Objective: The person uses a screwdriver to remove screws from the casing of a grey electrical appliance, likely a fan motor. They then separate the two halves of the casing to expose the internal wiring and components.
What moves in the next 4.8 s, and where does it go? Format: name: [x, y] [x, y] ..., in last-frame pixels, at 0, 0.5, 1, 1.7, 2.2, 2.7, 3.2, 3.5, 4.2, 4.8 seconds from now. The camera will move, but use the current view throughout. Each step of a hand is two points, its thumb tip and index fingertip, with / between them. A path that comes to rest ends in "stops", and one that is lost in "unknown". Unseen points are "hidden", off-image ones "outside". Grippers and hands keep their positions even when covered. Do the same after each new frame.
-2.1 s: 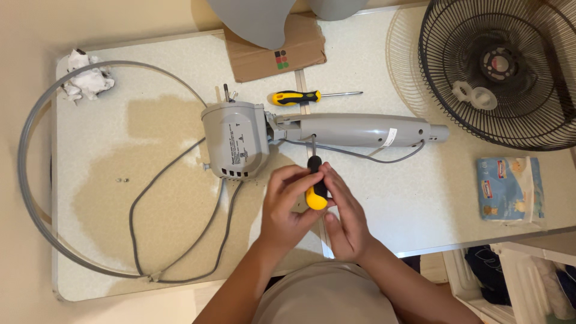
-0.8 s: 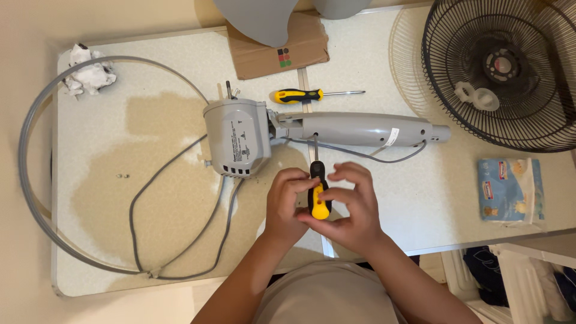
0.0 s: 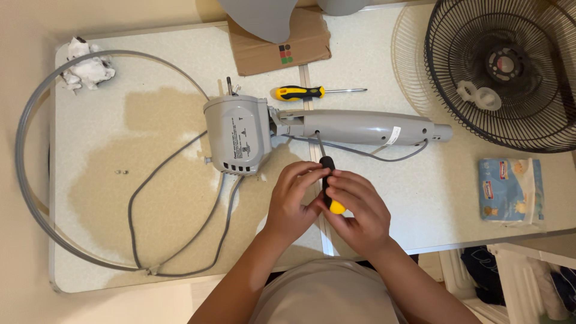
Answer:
black and yellow screwdriver: [328, 171] [329, 173] [362, 183] [370, 161] [344, 161] [332, 162] [354, 170] [360, 177] [349, 195] [349, 194]
small metal screw: [318, 132] [318, 134] [304, 150] [295, 170] [189, 179] [152, 166] [152, 160] stops
left hand: [326, 193]/[325, 170] [323, 185]/[321, 158] [299, 166]/[290, 146] [285, 180]/[288, 168] [187, 186]/[179, 176] [152, 171]/[144, 162] [149, 168]/[138, 154] [203, 179]/[195, 167] [297, 143]/[300, 112] [294, 136]/[301, 110]
right hand: [320, 203]/[330, 188] [323, 209]/[325, 199] [379, 214]/[402, 196] [415, 160]/[410, 142] [376, 148]/[376, 136] [354, 146]/[359, 130] [370, 143]/[375, 130] [341, 161]/[342, 138] [315, 192]/[312, 172] [323, 146]/[320, 133]

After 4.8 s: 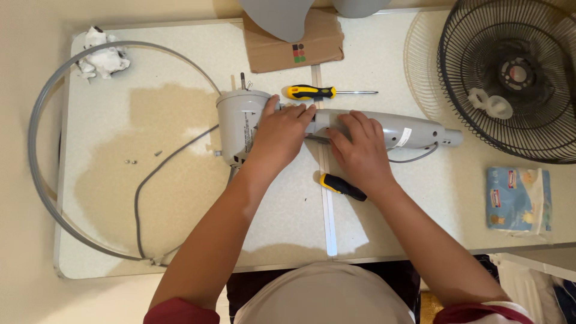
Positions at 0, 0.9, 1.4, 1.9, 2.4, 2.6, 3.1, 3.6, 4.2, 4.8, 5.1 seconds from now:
long grey plastic casing cover: [382, 129] [382, 129] [382, 129] [382, 129] [370, 127] [371, 128] [371, 133] [370, 138] stops
left hand: [303, 133]/[312, 106] [294, 125]/[310, 106] [304, 139]/[311, 106] [315, 139]/[323, 107] [314, 140]/[324, 108] [314, 141]/[324, 109] [316, 142]/[328, 109] [315, 143]/[328, 114] [320, 142]/[334, 111] [352, 136]/[383, 113] [352, 140]/[382, 118]
right hand: [332, 143]/[330, 130] [331, 146]/[330, 114] [331, 146]/[330, 113] [405, 150]/[405, 113] [421, 156]/[432, 122] [419, 154]/[432, 123] [415, 158]/[429, 125] [412, 163]/[429, 135] [411, 164]/[426, 134] [410, 162]/[429, 132] [420, 165]/[437, 145]

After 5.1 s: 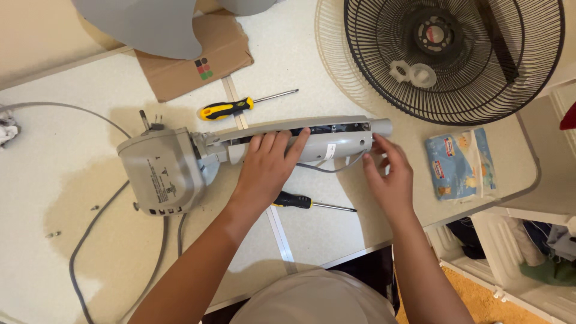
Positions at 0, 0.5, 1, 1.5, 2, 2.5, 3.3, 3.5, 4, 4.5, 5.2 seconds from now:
long grey plastic casing cover: [306, 148] [313, 156] [313, 161] [312, 163] [312, 165] [315, 169] [313, 171] [313, 170] [314, 167] [303, 155] [303, 155]
left hand: [285, 156]/[306, 127] [292, 170]/[312, 143] [289, 182]/[305, 153] [267, 184]/[264, 160] [258, 186]/[262, 166] [260, 197]/[266, 173] [263, 194]/[265, 174] [261, 193]/[260, 171] [265, 198]/[253, 175] [252, 214]/[243, 195] [164, 223]/[122, 218]
right hand: [365, 158]/[377, 132] [362, 163]/[370, 148] [365, 165]/[369, 152] [365, 165]/[369, 153] [367, 166]/[371, 153] [369, 167]/[372, 153] [369, 169]/[371, 154] [370, 168]/[372, 154] [374, 160]/[374, 146] [369, 170]/[379, 150] [288, 144]/[289, 119]

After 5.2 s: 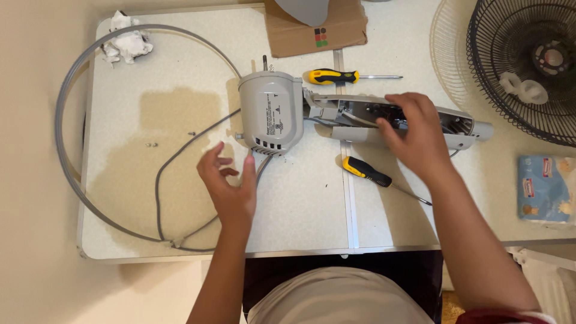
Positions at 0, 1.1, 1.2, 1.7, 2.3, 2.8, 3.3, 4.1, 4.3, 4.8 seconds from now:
black and yellow screwdriver: [384, 181] [384, 181] [384, 181] [384, 181] [384, 181] [384, 181] [375, 178] [457, 152] [443, 162] [441, 155]
grey fan motor with neck housing: [281, 112] [277, 113] [277, 113] [276, 117] [282, 118] [288, 126] [285, 130] [283, 131] [284, 132] [287, 145]
long grey plastic casing cover: [383, 136] [383, 136] [383, 136] [389, 137] [392, 140] [410, 146] stops
left hand: [251, 159]/[221, 143] [269, 107]/[248, 99] [268, 107]/[249, 98] [268, 127]/[234, 90] [281, 144]/[239, 95] [290, 165]/[243, 112] [289, 171]/[236, 112] [290, 168]/[247, 115] [291, 171]/[242, 109] [292, 183]/[243, 117]
right hand: [381, 122]/[390, 100] [386, 108]/[378, 97] [388, 108]/[379, 98] [398, 109]/[390, 92] [407, 123]/[396, 101] [388, 174]/[390, 162] [359, 182]/[365, 158] [470, 162]/[538, 134] [459, 154]/[513, 128] [453, 147]/[496, 116]

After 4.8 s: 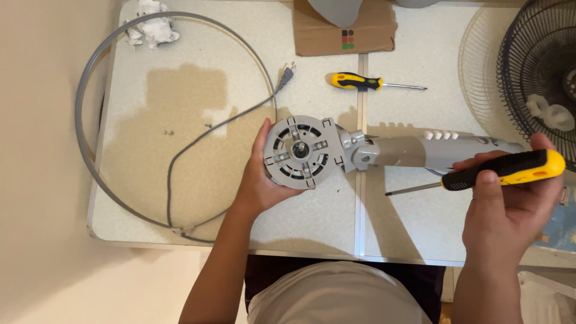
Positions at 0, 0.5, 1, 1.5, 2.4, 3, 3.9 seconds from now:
black and yellow screwdriver: [470, 178] [457, 172] [471, 188] [516, 200] [480, 190] [461, 185] [437, 187]
grey fan motor with neck housing: [311, 151] [312, 152] [311, 148] [311, 132] [310, 118] [314, 108] [315, 113]
long grey plastic casing cover: [438, 166] [438, 166] [438, 166] [438, 166] [436, 149] stops
left hand: [310, 190]/[267, 118] [311, 189]/[269, 119] [311, 188]/[275, 116] [310, 168]/[266, 96] [300, 108]/[268, 76] [306, 90]/[276, 75] [287, 157]/[259, 134]
right hand: [484, 172]/[532, 145] [480, 164]/[517, 139] [486, 168]/[521, 147] [503, 181]/[531, 160] [461, 173]/[478, 161] [440, 171]/[454, 157] [418, 179]/[428, 166]

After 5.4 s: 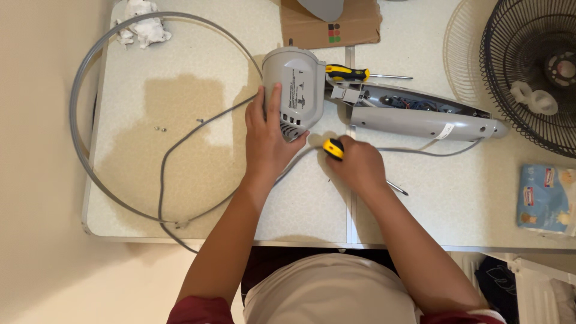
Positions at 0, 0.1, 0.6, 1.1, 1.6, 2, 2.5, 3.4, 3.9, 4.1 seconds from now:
black and yellow screwdriver: [358, 163] [365, 173] [381, 182] [431, 159] [453, 155] [440, 157] [482, 159] [493, 183] [481, 178] [480, 177]
long grey plastic casing cover: [423, 124] [424, 125] [422, 131] [418, 130] [418, 130] [418, 130] [418, 130] [404, 129] stops
grey power cord: [292, 165] [292, 178] [292, 184] stops
left hand: [305, 137]/[277, 86] [306, 136]/[277, 84] [303, 147]/[264, 99] [284, 140]/[256, 110] [271, 143]/[253, 113] [301, 173]/[304, 155] [352, 163]/[362, 143] [463, 142]/[483, 121] [456, 147]/[478, 131] [452, 155]/[477, 141]
right hand: [328, 158]/[339, 149] [334, 170]/[343, 157] [350, 174]/[358, 156] [413, 142]/[427, 126] [467, 140]/[484, 127] [418, 147]/[433, 129] [465, 148]/[487, 136] [484, 150]/[491, 149] [484, 143]/[487, 143] [485, 141]/[485, 141]

